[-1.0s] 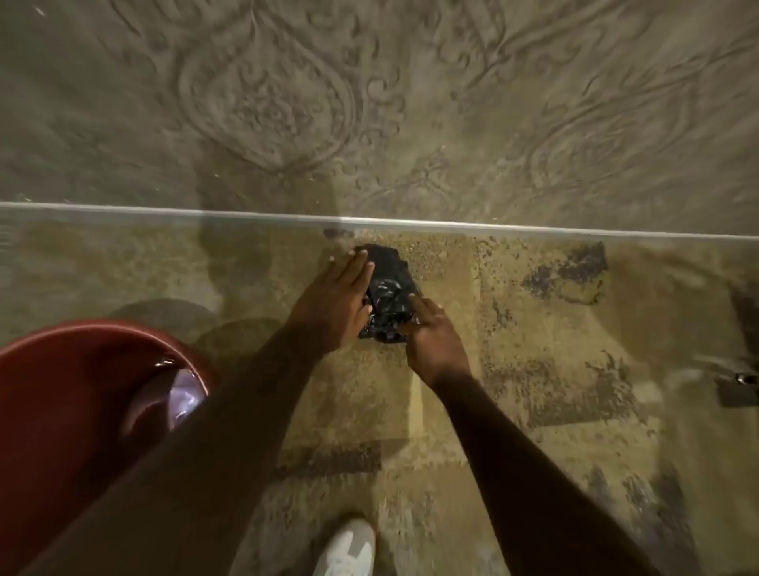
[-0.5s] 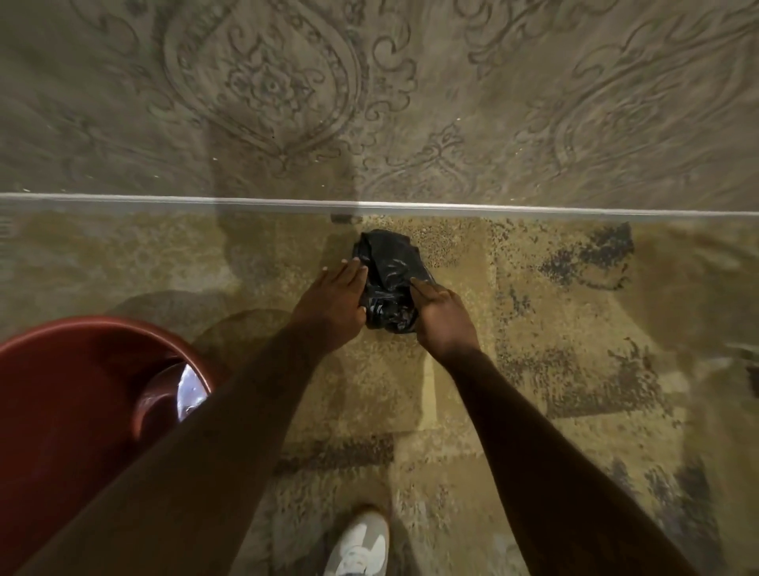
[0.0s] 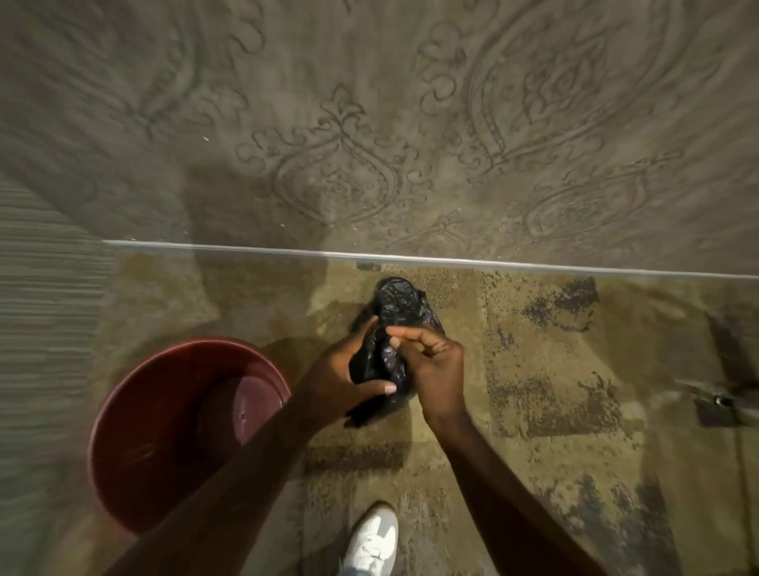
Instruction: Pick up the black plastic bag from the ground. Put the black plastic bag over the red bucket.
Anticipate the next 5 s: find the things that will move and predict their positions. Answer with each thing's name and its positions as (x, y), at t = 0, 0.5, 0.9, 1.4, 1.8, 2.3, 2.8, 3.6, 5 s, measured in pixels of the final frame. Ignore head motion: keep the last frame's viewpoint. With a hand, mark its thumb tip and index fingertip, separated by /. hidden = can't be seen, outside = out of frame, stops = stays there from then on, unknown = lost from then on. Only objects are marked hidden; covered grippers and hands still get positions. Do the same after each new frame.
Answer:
black plastic bag: (379, 371) (154, 560) outside outside outside outside outside outside (86, 540)
left hand: (397, 382)/(380, 313) (145, 464)/(135, 487) outside outside outside outside/(7, 444) outside/(32, 464) outside outside/(10, 454)
right hand: (396, 340)/(390, 328) (264, 378)/(230, 374) (266, 395)/(236, 387) (58, 541)/(124, 458) outside outside (134, 419)/(78, 436) (137, 432)/(111, 426) (243, 415)/(234, 424)

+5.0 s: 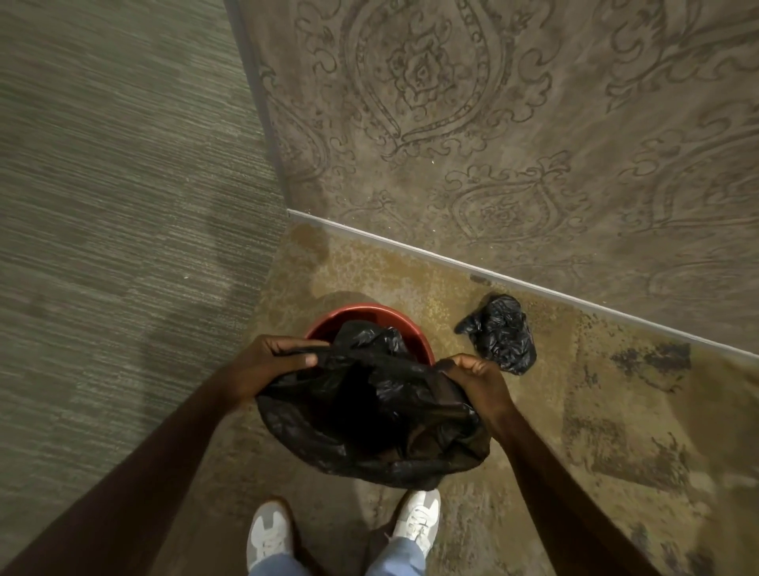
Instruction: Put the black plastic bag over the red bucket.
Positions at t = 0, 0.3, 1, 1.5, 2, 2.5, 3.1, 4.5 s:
black plastic bag: (374, 410) (380, 382) (375, 373) (370, 369) (363, 362) (365, 365) (364, 376) (368, 379)
left hand: (315, 359)/(329, 347) (324, 308)/(330, 324) (328, 296)/(321, 313) (323, 309)/(321, 319) (300, 360)/(294, 353) (281, 408)/(285, 414) (295, 417)/(316, 409) (297, 365)/(306, 363)
right hand: (441, 367)/(435, 372) (426, 345)/(423, 342) (422, 318)/(420, 330) (418, 319)/(419, 330) (431, 363)/(446, 348) (446, 411)/(443, 412) (434, 408)/(430, 402) (445, 362)/(438, 355)

